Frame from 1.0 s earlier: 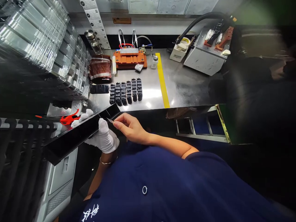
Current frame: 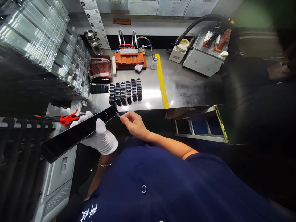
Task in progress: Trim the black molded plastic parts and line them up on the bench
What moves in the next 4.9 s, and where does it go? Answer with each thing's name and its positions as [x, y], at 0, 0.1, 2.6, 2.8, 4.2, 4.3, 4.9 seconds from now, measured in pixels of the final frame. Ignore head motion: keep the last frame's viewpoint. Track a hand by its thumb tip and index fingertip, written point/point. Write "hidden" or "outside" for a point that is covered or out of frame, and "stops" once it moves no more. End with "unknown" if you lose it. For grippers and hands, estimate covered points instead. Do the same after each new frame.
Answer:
black molded plastic part: [81, 132] [79, 129] hidden hidden [107, 145] [111, 149] [114, 148]
slim trimming knife: [124, 119] [124, 119] [138, 126] [137, 122] [146, 104] [146, 103] [148, 105]
left hand: [100, 115]/[85, 111] [97, 118]/[76, 123] unknown
right hand: [118, 117]/[122, 120] [119, 117]/[122, 120] [126, 135]/[128, 133] [125, 128]/[127, 127] [136, 118]/[139, 116] [136, 117]/[138, 115] [138, 120]/[140, 116]

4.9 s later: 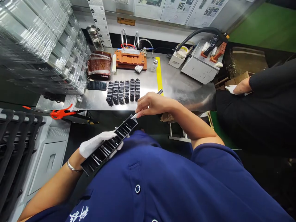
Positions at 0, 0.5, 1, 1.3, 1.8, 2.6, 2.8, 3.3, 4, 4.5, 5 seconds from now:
black molded plastic part: [110, 145] [109, 135] [114, 134] [115, 129] [116, 121] [120, 123] [115, 122] [115, 128] [117, 131] stops
slim trimming knife: [147, 105] [137, 106] [137, 109] [140, 111] [145, 114] [146, 114] [141, 120] [142, 121] [142, 120] [140, 117] [140, 116]
left hand: [116, 132]/[127, 137] [114, 124]/[124, 128] [119, 124]/[120, 125] [117, 117]/[119, 120] [123, 129]/[107, 115] [126, 134]/[116, 118] [121, 130]/[110, 119] [117, 134]/[111, 124] [118, 136]/[116, 123] [116, 137]/[119, 125] [116, 133]/[120, 122]
right hand: [136, 118]/[138, 115] [128, 101]/[130, 108] [125, 106]/[131, 115] [127, 103]/[129, 111] [127, 125]/[138, 121] [129, 130]/[141, 124] [132, 125]/[138, 123] [132, 122]/[139, 125] [135, 131]/[146, 126] [128, 141]/[138, 126] [125, 138]/[136, 125]

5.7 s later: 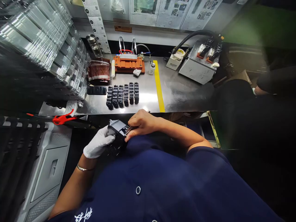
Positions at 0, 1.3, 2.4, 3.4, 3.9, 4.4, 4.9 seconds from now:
black molded plastic part: [118, 134] [114, 112] [107, 119] [112, 124] [111, 124] [112, 127] [108, 125]
slim trimming knife: [139, 121] hidden [134, 122] [134, 116] [135, 119] [136, 117] [139, 129]
left hand: [115, 136]/[121, 128] [101, 118]/[95, 113] [104, 121]/[106, 113] [111, 125]/[113, 115] [109, 127]/[110, 118] [113, 131]/[110, 124] [115, 134]/[115, 121]
right hand: [124, 141]/[140, 127] [126, 111]/[136, 117] [124, 124]/[125, 128] [126, 117]/[126, 117] [130, 119]/[130, 120] [130, 117]/[130, 121] [129, 152]/[140, 137]

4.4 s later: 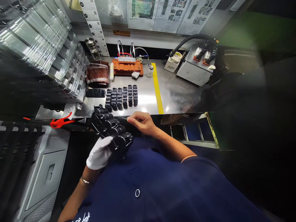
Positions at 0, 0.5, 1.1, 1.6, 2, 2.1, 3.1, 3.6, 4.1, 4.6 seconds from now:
black molded plastic part: [111, 130] [108, 128] [109, 127] [110, 132] [109, 139] [110, 125] [95, 125] [105, 128] [105, 128] [112, 130]
slim trimming knife: [135, 120] [139, 132] [137, 127] [141, 112] [142, 115] [143, 112] [138, 125] [136, 128] [136, 124] [138, 115]
left hand: [112, 134]/[109, 127] [114, 138]/[115, 124] [114, 132]/[114, 126] [109, 126]/[126, 123] unknown
right hand: [129, 120]/[130, 124] [129, 155]/[140, 140] [126, 142]/[136, 132] [131, 118]/[131, 114] [135, 127]/[128, 114] [133, 119]/[132, 109] [124, 127]/[129, 127] [124, 155]/[135, 137] [121, 142]/[132, 131] [125, 119]/[127, 121]

